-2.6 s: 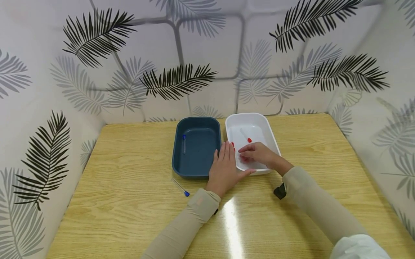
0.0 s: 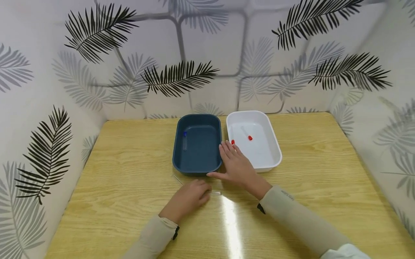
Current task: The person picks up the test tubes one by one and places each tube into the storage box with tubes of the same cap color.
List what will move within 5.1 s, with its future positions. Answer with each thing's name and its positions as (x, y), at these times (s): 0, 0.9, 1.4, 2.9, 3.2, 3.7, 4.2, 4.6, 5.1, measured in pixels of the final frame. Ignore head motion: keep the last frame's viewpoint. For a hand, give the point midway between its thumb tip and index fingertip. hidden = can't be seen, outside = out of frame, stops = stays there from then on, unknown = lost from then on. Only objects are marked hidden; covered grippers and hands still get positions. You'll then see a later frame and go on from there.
clear test tube with blue cap: (212, 193) (211, 195) (211, 190) (199, 131) (202, 126) (201, 124) (201, 128) (202, 131) (201, 133)
left hand: (212, 187) (211, 190) (210, 186) (201, 128) (203, 123) (203, 122) (204, 126) (204, 129) (204, 132)

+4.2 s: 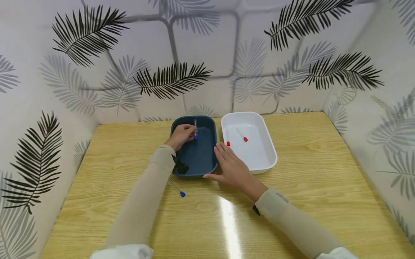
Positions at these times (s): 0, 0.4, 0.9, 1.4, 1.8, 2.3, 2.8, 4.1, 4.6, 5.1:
clear test tube with blue cap: (195, 129) (196, 133) (196, 135) (196, 135) (197, 136) (206, 139) stops
left hand: (198, 128) (199, 131) (199, 133) (199, 134) (200, 134) (200, 134) (200, 132) (165, 168) (177, 181) (179, 183)

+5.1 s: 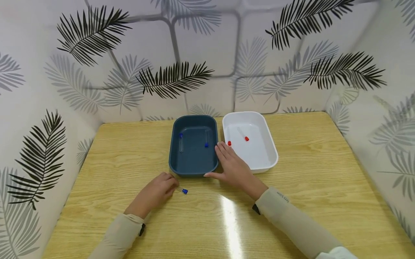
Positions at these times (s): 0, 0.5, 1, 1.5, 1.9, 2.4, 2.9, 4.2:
clear test tube with blue cap: (178, 188) (179, 188) (180, 187) (180, 188) (182, 190) (189, 188) (193, 165) (195, 138)
left hand: (180, 182) (181, 183) (180, 183) (181, 184) (183, 186) (192, 186) (196, 166) (199, 138)

